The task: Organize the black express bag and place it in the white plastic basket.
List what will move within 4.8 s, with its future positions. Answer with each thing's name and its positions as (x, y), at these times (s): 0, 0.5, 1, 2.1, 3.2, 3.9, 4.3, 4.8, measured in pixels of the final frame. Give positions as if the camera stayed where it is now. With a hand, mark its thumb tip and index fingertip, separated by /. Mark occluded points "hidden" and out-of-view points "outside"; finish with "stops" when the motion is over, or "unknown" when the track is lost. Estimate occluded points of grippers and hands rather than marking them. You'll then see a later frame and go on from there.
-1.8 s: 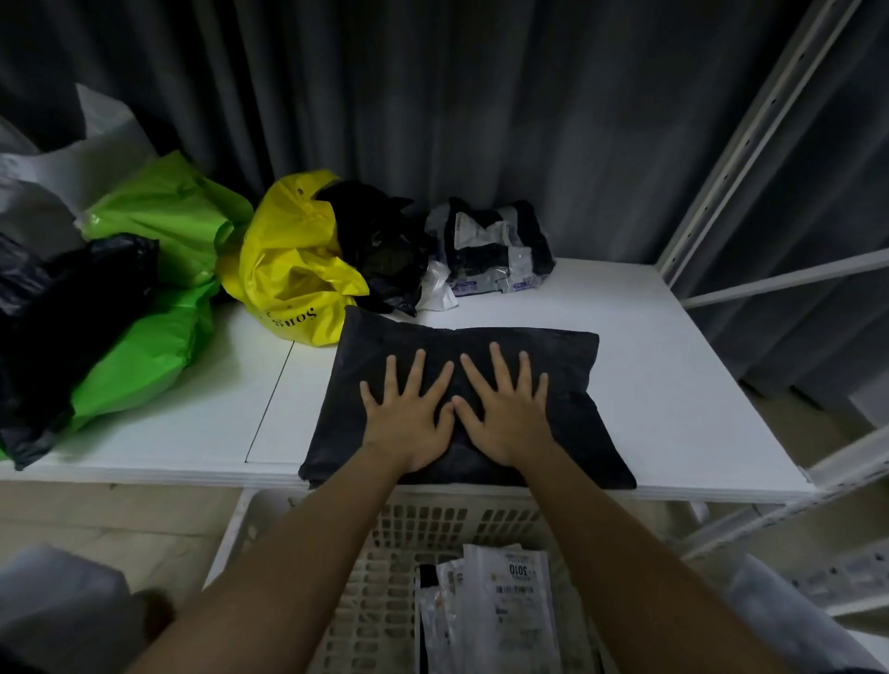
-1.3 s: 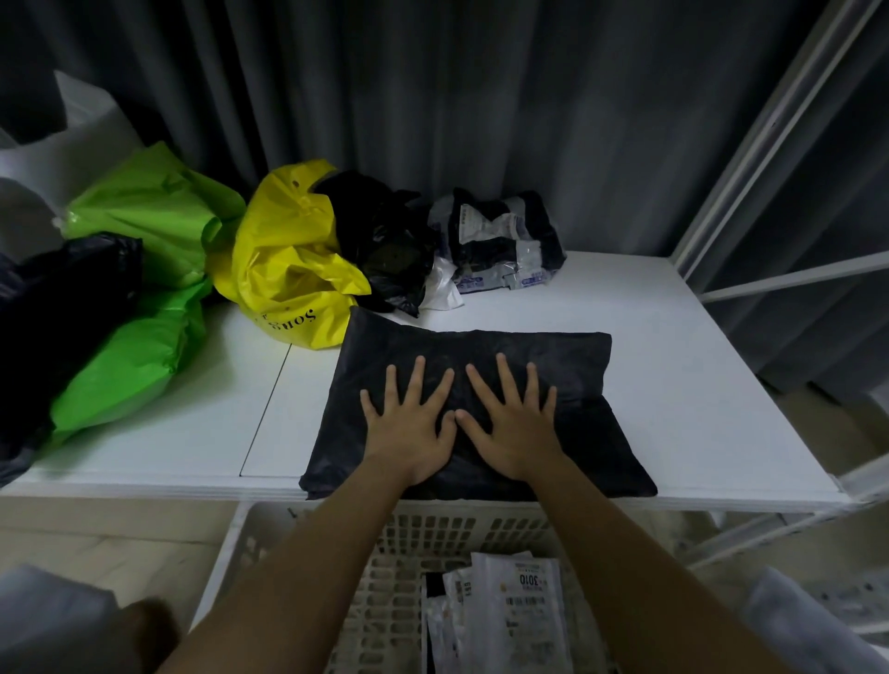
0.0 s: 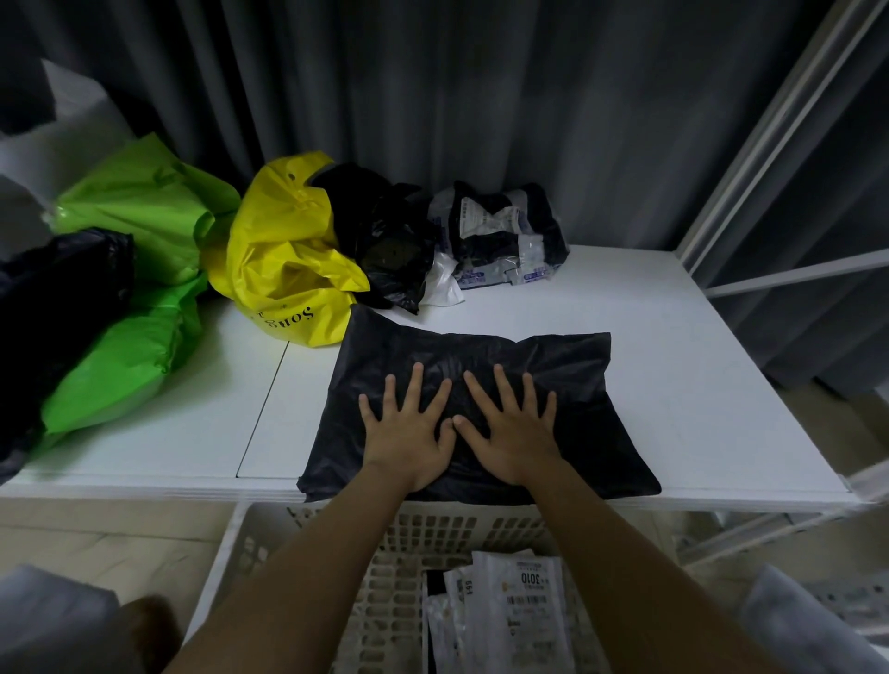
left hand: (451, 417)/(446, 373) (464, 408)/(445, 363) (392, 487)/(407, 414) (491, 382)/(478, 331) (475, 387)/(468, 342) (476, 390)/(468, 348) (477, 423)/(468, 376) (473, 432)/(463, 378)
right hand: (455, 415)/(466, 370) (473, 507)/(475, 424) (560, 471)/(524, 424) (540, 310)/(532, 295) (478, 389)/(486, 350) (479, 394)/(485, 356) (475, 386)/(481, 347) (490, 446)/(522, 387)

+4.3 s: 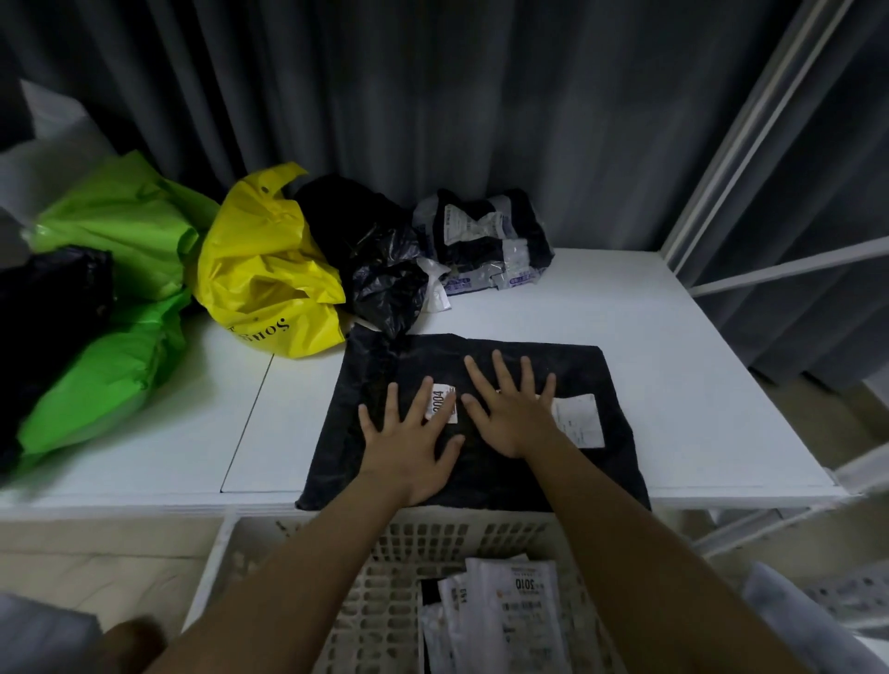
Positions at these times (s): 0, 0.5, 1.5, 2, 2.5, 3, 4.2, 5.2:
large black mailer bag: (475, 424) (474, 424) (472, 431) (469, 433) (462, 500) (402, 574) outside outside
left hand: (464, 430)/(454, 384) (460, 440)/(450, 385) (486, 403)/(465, 350) (488, 402)/(473, 357) (478, 482)/(475, 418) (358, 552)/(331, 468) (339, 619)/(317, 564) outside/(341, 646)
right hand: (462, 394)/(468, 354) (478, 454)/(509, 392) (490, 405)/(520, 358) (491, 403)/(520, 359) (467, 443)/(485, 383) (415, 563)/(425, 555) (408, 634)/(419, 618) outside/(369, 638)

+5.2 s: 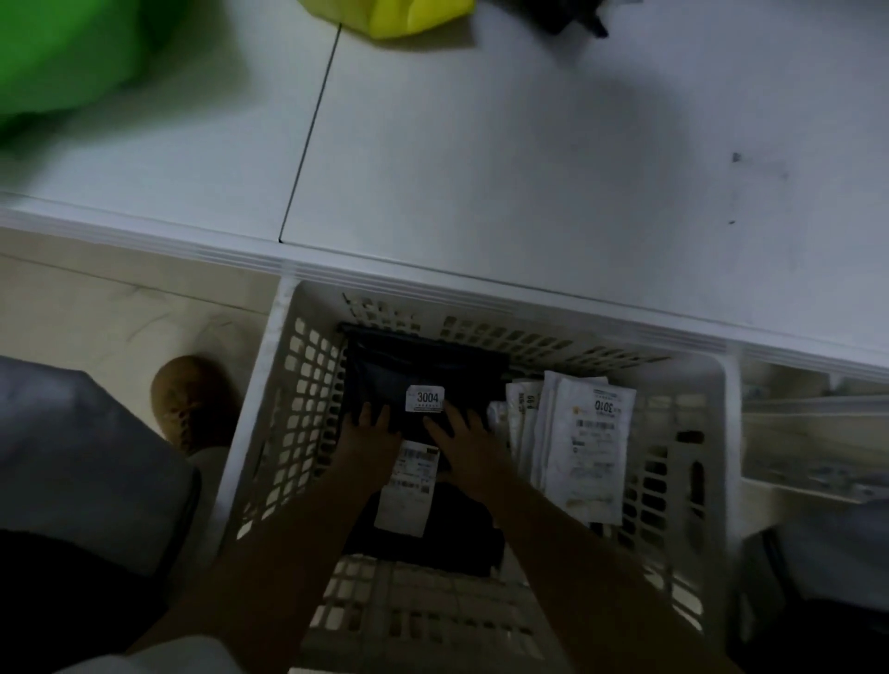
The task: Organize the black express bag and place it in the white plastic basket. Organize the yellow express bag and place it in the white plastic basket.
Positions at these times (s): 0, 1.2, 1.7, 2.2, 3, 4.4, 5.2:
large black mailer bag: (425, 456) (530, 525) stops
small black mailer bag: (563, 14) outside outside outside (685, 10) (542, 202) (557, 224)
left hand: (395, 454)/(401, 414) outside outside outside outside (520, 144)/(505, 26) (654, 193)/(618, 124)
right hand: (437, 472)/(431, 413) outside outside unknown

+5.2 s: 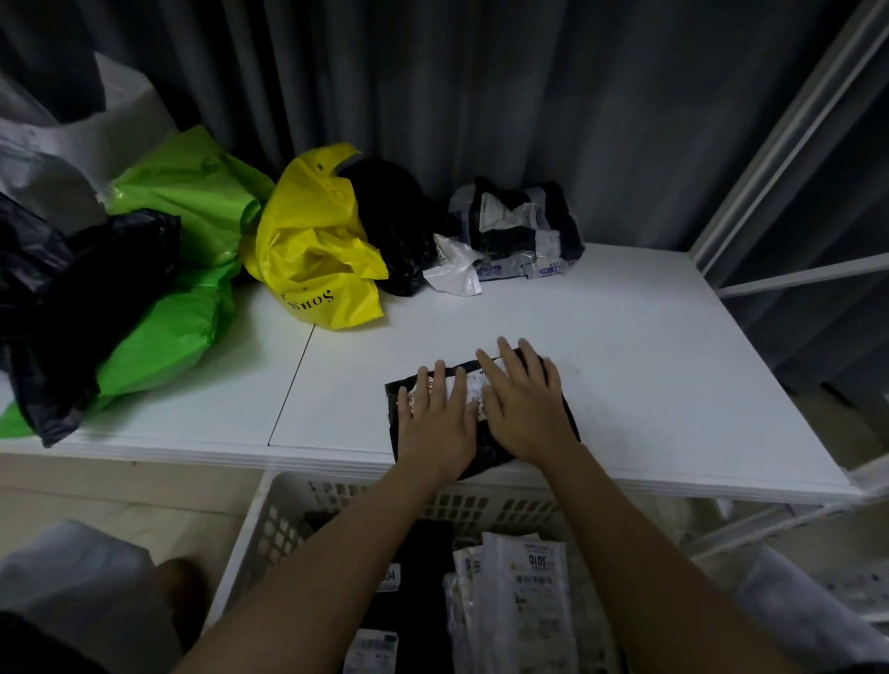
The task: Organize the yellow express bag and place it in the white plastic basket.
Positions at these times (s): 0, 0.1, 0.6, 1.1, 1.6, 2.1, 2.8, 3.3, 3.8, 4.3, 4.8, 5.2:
small black mailer bag: (476, 414) (478, 416) (485, 419) (485, 417) (484, 418) (483, 419) (477, 538) (500, 646) (525, 650) (525, 650) (528, 611) (528, 611)
left hand: (475, 396)/(460, 362) (469, 409)/(457, 366) (473, 408)/(463, 366) (473, 409)/(457, 365) (469, 410)/(445, 365) (469, 410)/(461, 366) (440, 480)/(446, 427) (448, 609)/(448, 597) (487, 625)/(494, 616) (474, 616)/(467, 599) (473, 531)/(464, 530) (421, 402)/(431, 395)
right hand: (488, 387)/(479, 352) (483, 391)/(478, 357) (481, 395)/(489, 359) (481, 404)/(489, 363) (479, 396)/(500, 359) (490, 406)/(503, 368) (475, 484)/(491, 476) (533, 622)/(540, 605) (553, 644)/(567, 576) (523, 673)/(529, 602) (499, 554)/(505, 539) (464, 419)/(453, 405)

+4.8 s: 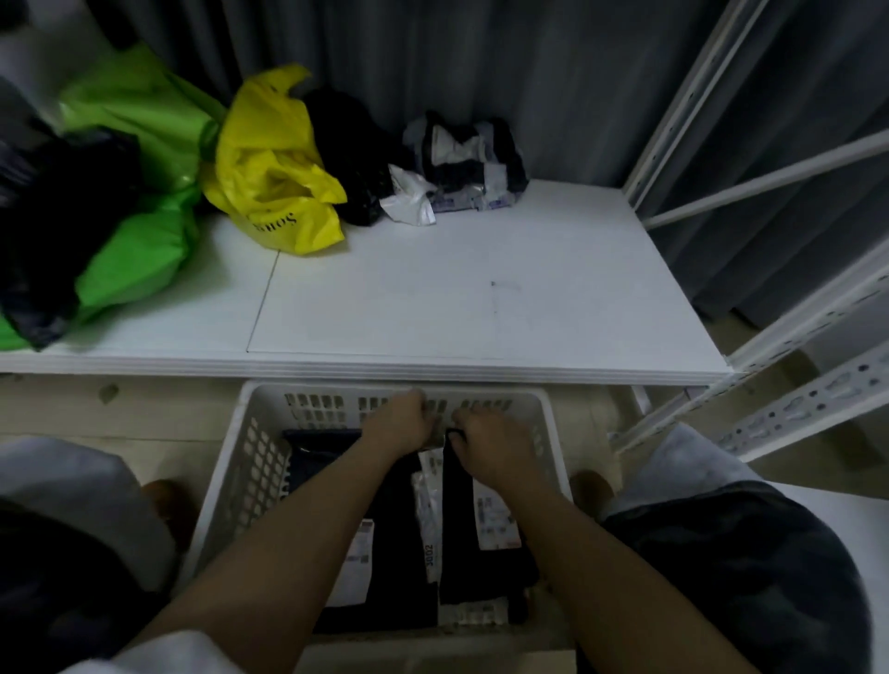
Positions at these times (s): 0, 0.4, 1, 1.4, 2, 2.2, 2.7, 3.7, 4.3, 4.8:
small white mailer pouch: (408, 197) (408, 197) (406, 197) (405, 217) (406, 270) (405, 313) (403, 319) (410, 311) (400, 314) (400, 317)
left hand: (430, 411)/(423, 414) (380, 299)/(388, 296) (387, 216)/(386, 194) (388, 225)/(380, 200) (375, 293)/(382, 263) (402, 341)/(384, 304) (394, 311)/(393, 291) (400, 294)/(387, 265) (425, 284)/(418, 260) (433, 297)/(427, 266)
right hand: (452, 427)/(457, 419) (417, 311)/(408, 303) (407, 218)/(416, 182) (407, 201)/(418, 185) (420, 284)/(423, 258) (425, 343)/(424, 326) (407, 330)/(402, 288) (426, 319)/(437, 275) (451, 311)/(454, 286) (457, 312)/(461, 290)

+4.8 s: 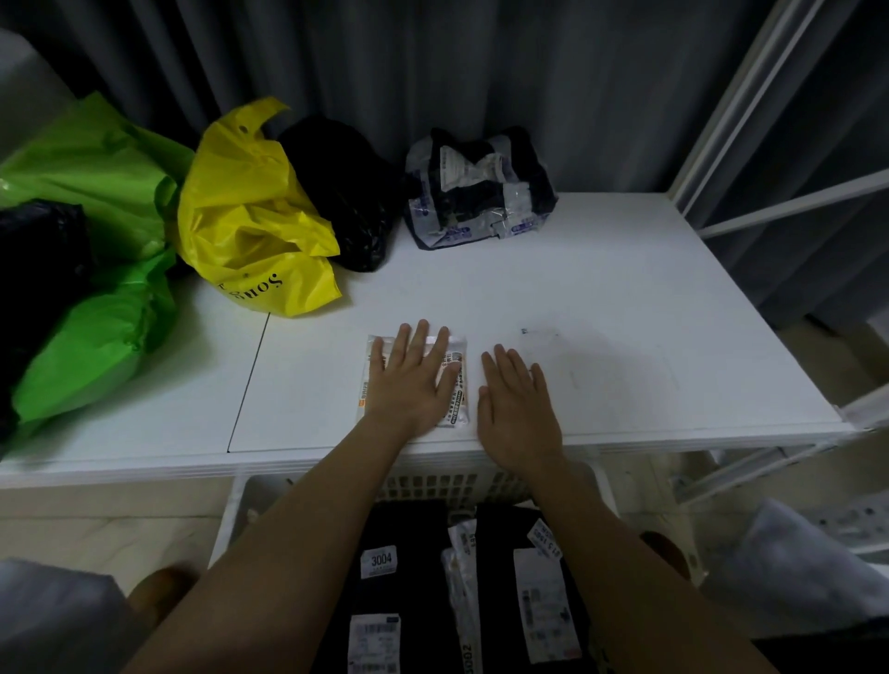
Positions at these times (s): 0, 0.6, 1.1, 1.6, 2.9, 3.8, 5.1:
black mailer bag with grey tape: (479, 188) (479, 188) (479, 188) (479, 188) (479, 190) (540, 237) (466, 365)
left hand: (453, 363)/(443, 323) (428, 346)/(414, 308) (401, 378)/(389, 348) (406, 375)/(395, 335) (440, 247)/(448, 217) (437, 251)/(459, 232) (357, 306)/(364, 317)
right hand: (485, 388)/(486, 349) (480, 370)/(484, 333) (418, 375)/(430, 334) (410, 377)/(417, 338) (528, 210)/(564, 175) (629, 257)/(652, 260) (574, 354)/(573, 369)

